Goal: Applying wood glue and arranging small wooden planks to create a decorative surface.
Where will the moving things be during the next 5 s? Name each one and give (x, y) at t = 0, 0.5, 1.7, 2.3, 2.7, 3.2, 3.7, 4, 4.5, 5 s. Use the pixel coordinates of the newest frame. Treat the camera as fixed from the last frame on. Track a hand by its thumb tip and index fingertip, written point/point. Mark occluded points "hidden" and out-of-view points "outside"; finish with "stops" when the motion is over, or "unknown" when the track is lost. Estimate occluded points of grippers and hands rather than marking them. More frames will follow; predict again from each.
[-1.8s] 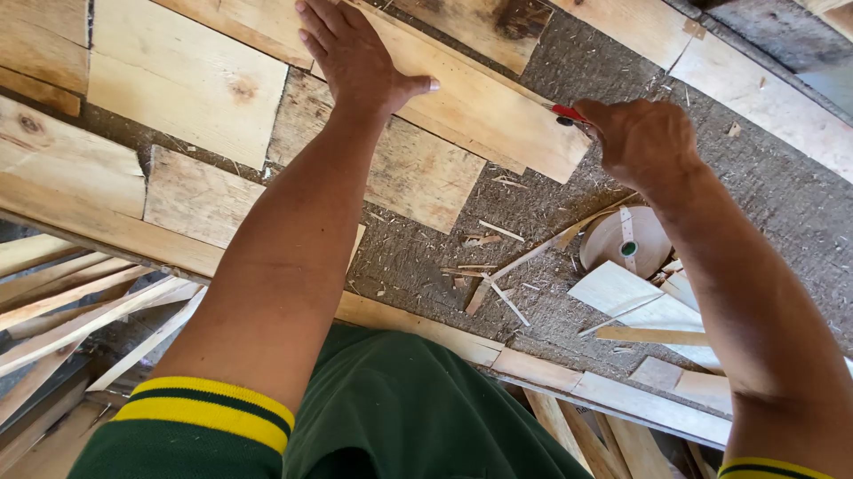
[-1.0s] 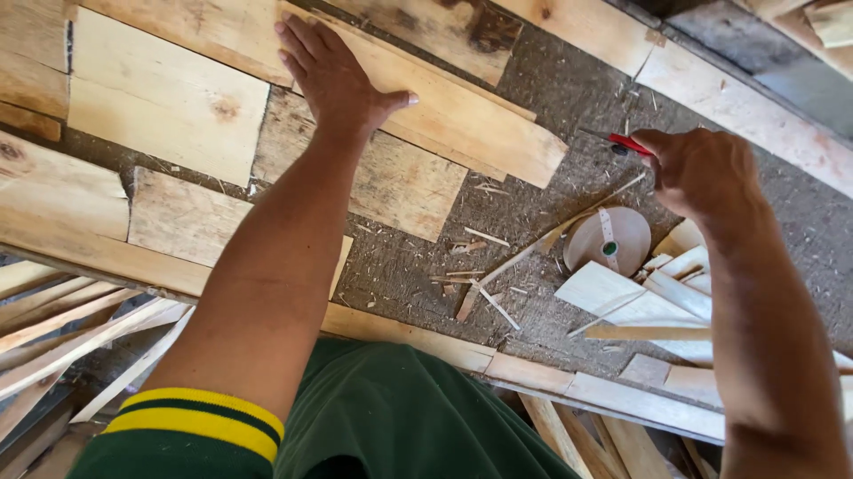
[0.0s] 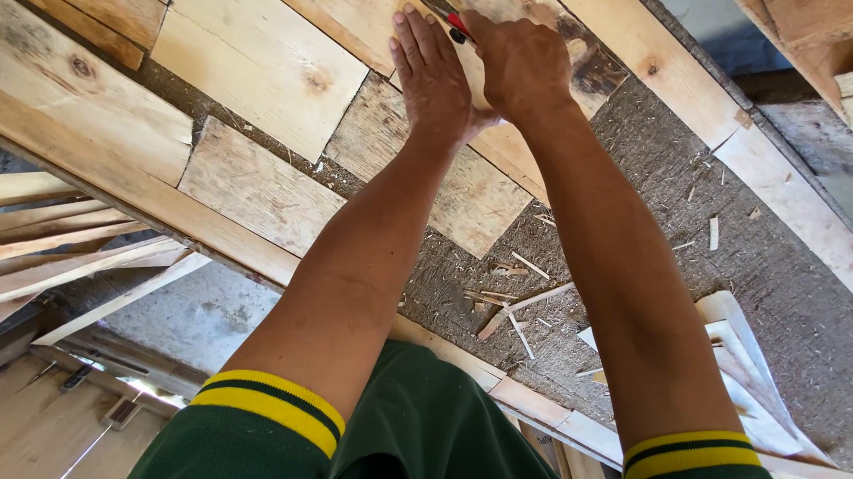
red-handled utility knife: (457, 24) (481, 42) (569, 124) (604, 155) (623, 175) (640, 200) (643, 214) (601, 141) (579, 137) (611, 330)
thin wood sliver: hidden hidden (595, 126) (595, 126) (595, 126) (595, 126) (595, 126) (595, 126) (555, 87) (743, 292)
left hand: (502, 113)/(425, 12) (501, 115)/(430, 14) (504, 114)/(434, 17) (506, 117)/(434, 15) (506, 117)/(435, 15) (508, 117)/(436, 14) (501, 118)/(432, 17) (501, 119)/(431, 21) (503, 115)/(429, 12) (489, 80)/outside
right hand: (488, 52)/(471, 17) (517, 78)/(499, 43) (598, 152)/(581, 121) (625, 182)/(610, 152) (650, 197)/(630, 167) (662, 223)/(646, 193) (632, 226)/(637, 225) (595, 150)/(607, 149) (603, 154)/(594, 135) (604, 318)/(611, 316)

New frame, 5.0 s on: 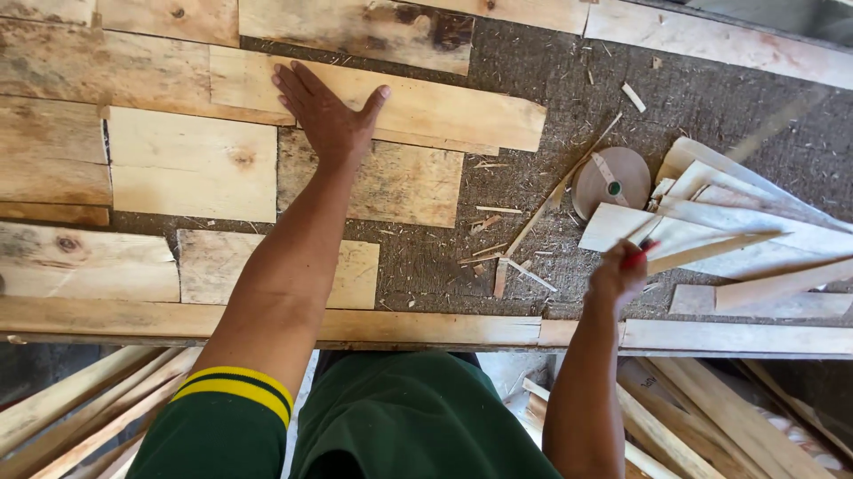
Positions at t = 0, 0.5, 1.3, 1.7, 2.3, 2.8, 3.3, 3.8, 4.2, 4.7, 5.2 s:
red-handled utility knife: (636, 254) (523, 159) (543, 146) (613, 275) (652, 298) (634, 279) (473, 160) (493, 142) (511, 212) (472, 269) (486, 213)
long pale wooden plank: (377, 102) (404, 116) (401, 81) (554, 128) (724, 204) (677, 187) (646, 181) stops
thin wood sliver: (720, 153) (682, 262) stops
short yellowish wooden plank: hidden (406, 124) (406, 124) (406, 124) (406, 124) (406, 124) (406, 124) (394, 121) (418, 136) (405, 159) (380, 173)
left hand: (388, 89)/(290, 62) (410, 192)/(385, 148) (413, 189)/(386, 149) (415, 194)/(382, 151) (388, 189)/(356, 153) (266, 154)/(255, 123) (272, 150)/(261, 119) (274, 145)/(265, 119) (303, 144)/(272, 135) (370, 133)/(368, 102) (419, 213)/(439, 151)
right hand: (624, 245)/(630, 240) (523, 180)/(549, 131) (541, 172)/(558, 132) (574, 284)/(616, 270) (616, 285)/(652, 310) (607, 281)/(642, 289) (462, 170)/(470, 169) (469, 153)/(480, 152) (484, 209)/(490, 212) (453, 276)/(455, 270) (483, 227)/(494, 200)

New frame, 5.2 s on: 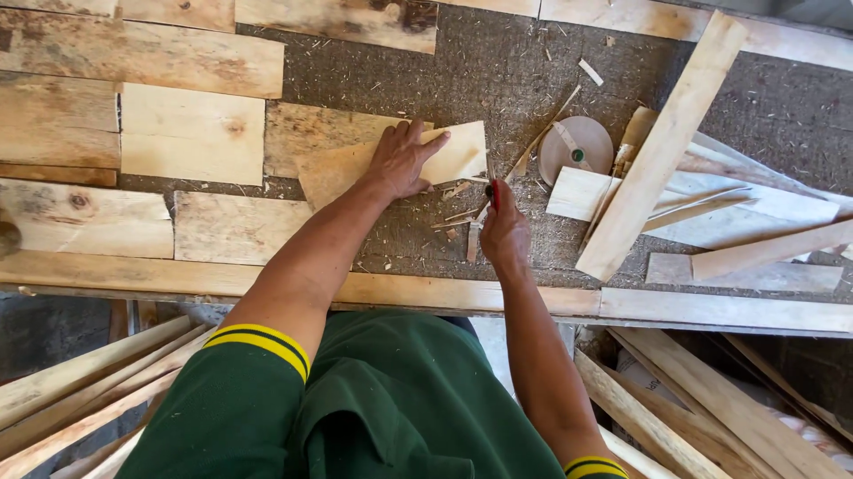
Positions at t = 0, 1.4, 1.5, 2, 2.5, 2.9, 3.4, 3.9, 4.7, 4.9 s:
red-handled utility knife: (494, 193) (491, 196) (493, 203) (485, 153) (494, 192) (529, 222) (519, 228) (526, 224) (534, 253) (534, 253)
short yellowish wooden plank: (389, 162) (390, 162) (389, 163) (394, 167) (391, 166) (394, 168) (389, 164) (414, 170) (445, 118) (450, 100)
left hand: (429, 197)/(446, 135) (458, 195)/(471, 164) (455, 195)/(470, 165) (451, 194)/(471, 171) (447, 191)/(469, 170) (428, 183)/(441, 142) (385, 183)/(398, 128) (390, 179)/(395, 176) (359, 167)/(356, 169) (290, 154)/(297, 152)
right hand: (492, 207)/(501, 180) (504, 222)/(493, 192) (506, 227)/(496, 198) (491, 162)/(488, 141) (502, 206)/(491, 186) (523, 241)/(532, 227) (513, 249)/(535, 227) (480, 251)/(514, 225) (464, 182)/(476, 174) (470, 159)/(484, 154)

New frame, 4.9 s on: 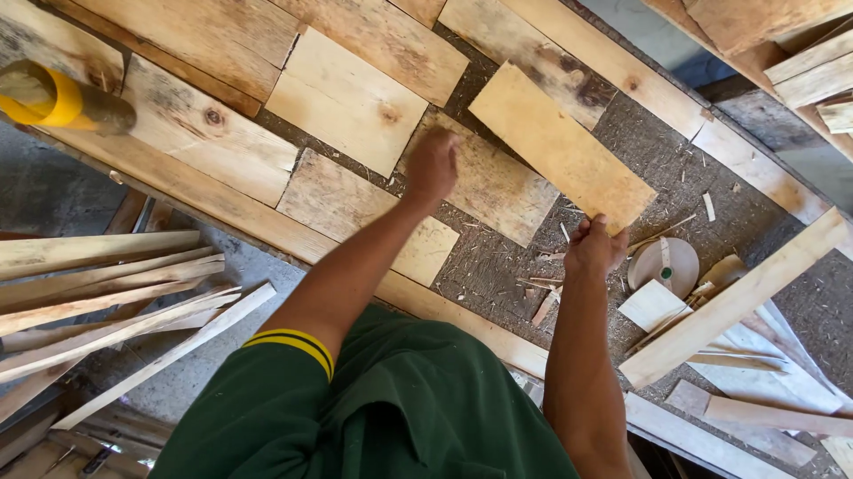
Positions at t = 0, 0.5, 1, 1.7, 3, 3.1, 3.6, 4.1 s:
short yellowish wooden plank: (561, 148) (538, 135) (536, 127) (537, 126) (521, 125) stops
left hand: (451, 144)/(457, 144) (423, 130)/(431, 99) (422, 128)/(441, 102) (425, 129)/(442, 106) (447, 128)/(444, 93) (452, 127)/(445, 92) (455, 124)/(448, 90) (422, 141)/(425, 111)
right hand: (604, 215)/(615, 215) (588, 191)/(611, 197) (584, 184)/(605, 189) (585, 183)/(591, 187) (566, 194)/(604, 182) (561, 196)/(598, 183) (556, 200)/(589, 186) (563, 221)/(602, 199)

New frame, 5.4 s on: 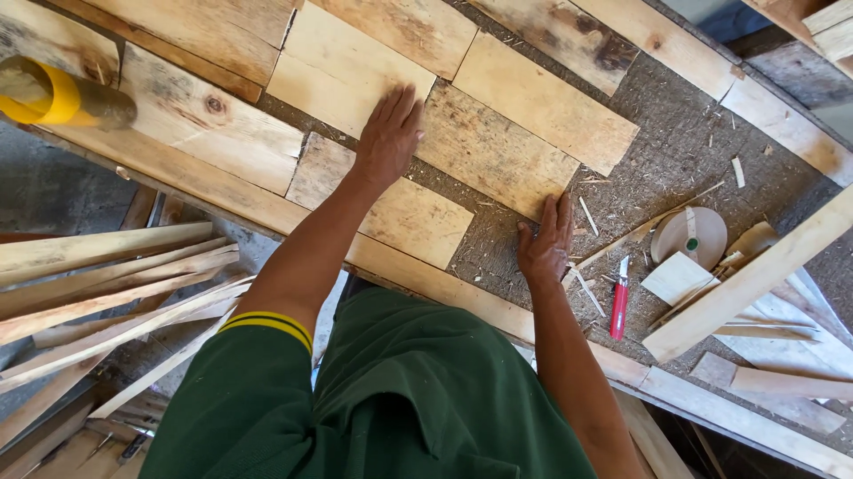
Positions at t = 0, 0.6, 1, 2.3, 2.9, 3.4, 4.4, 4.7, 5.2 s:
red-handled utility knife: (620, 301) (620, 301) (620, 301) (657, 298) (687, 228) (683, 217) (668, 255) (669, 304) (669, 304)
small piece of brown tape: hidden hidden hidden hidden (646, 194) (651, 187) (628, 214) (605, 269) (414, 243)
left hand: (421, 131)/(418, 100) (438, 117)/(430, 71) (429, 114)/(414, 65) (648, 196)/(656, 176) (630, 196)/(650, 195) (636, 197)/(649, 193) (632, 206)/(638, 199) (582, 253)/(585, 254) (405, 256)/(387, 257)
right hand: (520, 224)/(554, 193) (521, 229)/(554, 200) (542, 227)/(577, 198) (651, 300)/(648, 291) (681, 241)/(684, 233) (676, 232)/(679, 223) (652, 262)/(660, 256) (625, 260)/(634, 249) (415, 234)/(412, 227)

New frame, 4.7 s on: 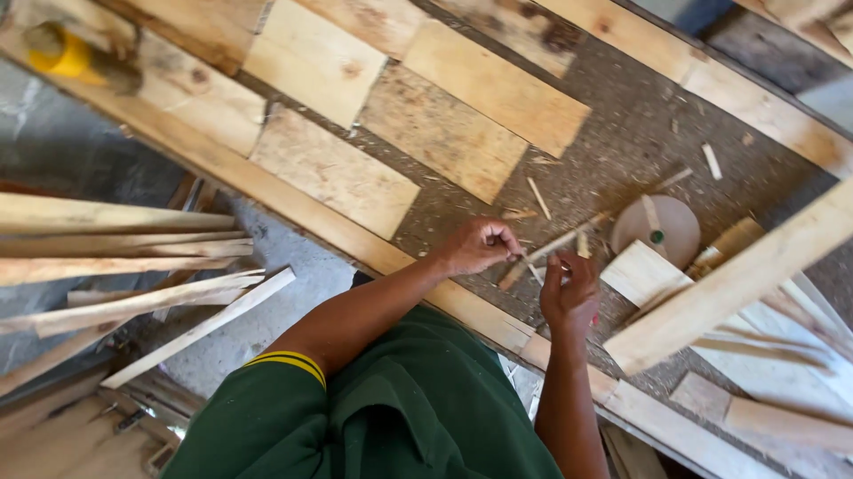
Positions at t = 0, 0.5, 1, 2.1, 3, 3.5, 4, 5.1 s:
small piece of brown tape: (532, 269) (327, 206) (57, 114) outside (11, 71) (27, 71) (22, 70) (8, 69)
left hand: (510, 252)/(513, 253) (305, 207)/(296, 211) (16, 125)/(8, 117) (43, 80)/(64, 83) outside (22, 72)/(5, 62) (9, 73)/outside (12, 76)/outside
right hand: (549, 260)/(560, 252) (337, 206)/(338, 201) (101, 104)/(99, 86) (6, 61)/(3, 34) (19, 63)/(13, 33) (34, 62)/(23, 30) (36, 70)/(17, 31) (3, 56)/outside

